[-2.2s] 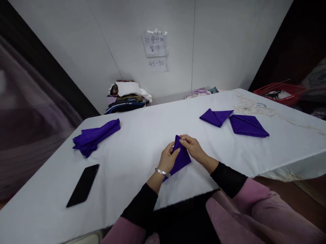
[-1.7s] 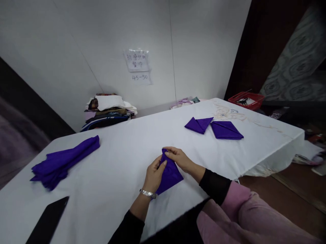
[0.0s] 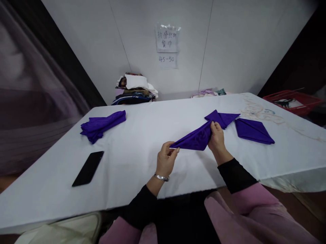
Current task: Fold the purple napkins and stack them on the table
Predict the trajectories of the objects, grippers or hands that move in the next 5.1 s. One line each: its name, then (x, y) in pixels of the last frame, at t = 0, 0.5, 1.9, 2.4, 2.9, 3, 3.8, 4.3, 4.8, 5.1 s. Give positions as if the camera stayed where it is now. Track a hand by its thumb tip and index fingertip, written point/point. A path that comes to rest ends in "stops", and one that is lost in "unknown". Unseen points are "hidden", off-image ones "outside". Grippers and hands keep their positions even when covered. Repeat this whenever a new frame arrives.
purple napkin folded into a triangle: (197, 140) (199, 139) (201, 140) (191, 150) (188, 152) (187, 152) (185, 147) (186, 150) stops
left hand: (179, 149)/(174, 143) (179, 150)/(179, 148) (181, 152)/(181, 153) (191, 142)/(189, 135) (186, 137)/(186, 139) (184, 136)/(184, 138) (183, 138)/(184, 138) (186, 140)/(185, 133) (185, 139)/(186, 134) (185, 140)/(186, 136)
right hand: (212, 122)/(211, 125) (213, 123)/(212, 126) (214, 123)/(212, 124) (194, 132)/(192, 133) (186, 132)/(183, 132) (184, 134)/(183, 127) (186, 135)/(185, 134) (188, 134)/(187, 138) (187, 134)/(185, 136) (186, 135)/(186, 140)

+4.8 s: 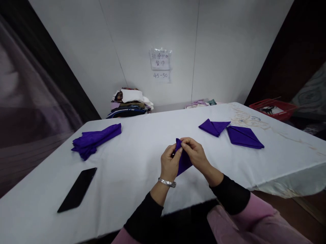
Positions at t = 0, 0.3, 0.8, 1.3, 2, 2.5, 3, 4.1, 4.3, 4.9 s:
left hand: (182, 149)/(182, 144) (182, 149)/(182, 146) (180, 150)/(181, 146) (181, 150)/(181, 146) (185, 151)/(183, 148) (184, 150)/(184, 149) (171, 142)/(171, 144) (170, 157)/(171, 158) stops
right hand: (183, 144)/(182, 146) (182, 145)/(182, 149) (180, 145)/(179, 148) (180, 145)/(181, 146) (182, 144)/(181, 143) (181, 146)/(179, 146) (189, 160)/(186, 157) (184, 168)/(182, 153) (184, 166)/(182, 153) (178, 169)/(177, 152)

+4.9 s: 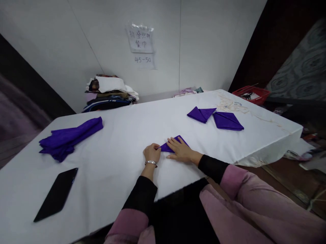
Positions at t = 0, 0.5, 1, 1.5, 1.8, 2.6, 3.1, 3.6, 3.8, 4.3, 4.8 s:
purple napkin folded into a triangle: (174, 144) (174, 147) (172, 149) (179, 152) (200, 145) (206, 129) (205, 128) (202, 128) (203, 127) (207, 126) (207, 126)
left hand: (159, 148)/(159, 147) (157, 147)/(157, 145) (155, 144)/(152, 141) (170, 133)/(165, 127) (173, 138)/(171, 137) (173, 143)/(171, 143) stops
right hand: (168, 158)/(167, 142) (178, 139)/(178, 134) (174, 142)/(173, 139) (172, 139)/(171, 138) (196, 130)/(197, 131) (209, 117)/(212, 116) (211, 117)/(211, 114) (203, 123)/(204, 120) (208, 122)/(209, 118) (227, 126)/(228, 121) (233, 125)/(231, 120)

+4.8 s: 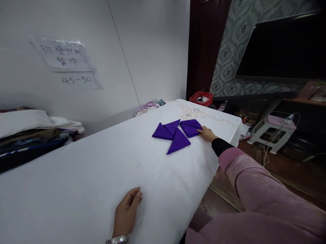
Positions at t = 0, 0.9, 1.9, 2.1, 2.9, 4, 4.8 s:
purple napkin folded into a triangle: (178, 142) (178, 139) (180, 136) (181, 135) (180, 139) stops
right hand: (200, 134)/(197, 129) (184, 144)/(178, 141) (177, 152)/(169, 148) (178, 149)/(171, 144) (194, 137)/(195, 132) (191, 129)/(191, 124) (183, 129)/(183, 125)

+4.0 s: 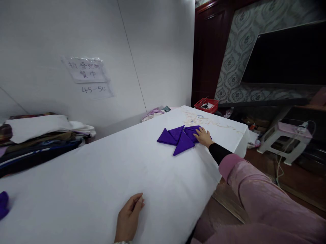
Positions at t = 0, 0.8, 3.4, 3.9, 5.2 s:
left hand: (143, 198)/(142, 195) (144, 198)/(146, 196) outside (109, 207)/(117, 197) unknown
right hand: (195, 135)/(196, 130) (187, 134)/(187, 131) unknown

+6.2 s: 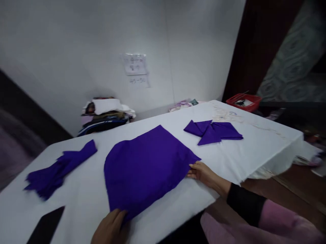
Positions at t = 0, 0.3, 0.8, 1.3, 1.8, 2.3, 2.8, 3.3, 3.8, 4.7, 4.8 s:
purple cloth napkin: (148, 166) (147, 171) (150, 177) (145, 172) (148, 167) (148, 166) (145, 169) (144, 170) (144, 170) (144, 159) (144, 159)
right hand: (189, 166)/(193, 166) (191, 161)/(190, 164) (206, 167)/(204, 158) (181, 145)/(179, 139) (168, 138)/(168, 138) (167, 137)/(168, 137) (169, 137)/(169, 138) (169, 135)/(170, 136) (170, 135)/(171, 136) (143, 183)/(140, 168) (143, 189)/(141, 171)

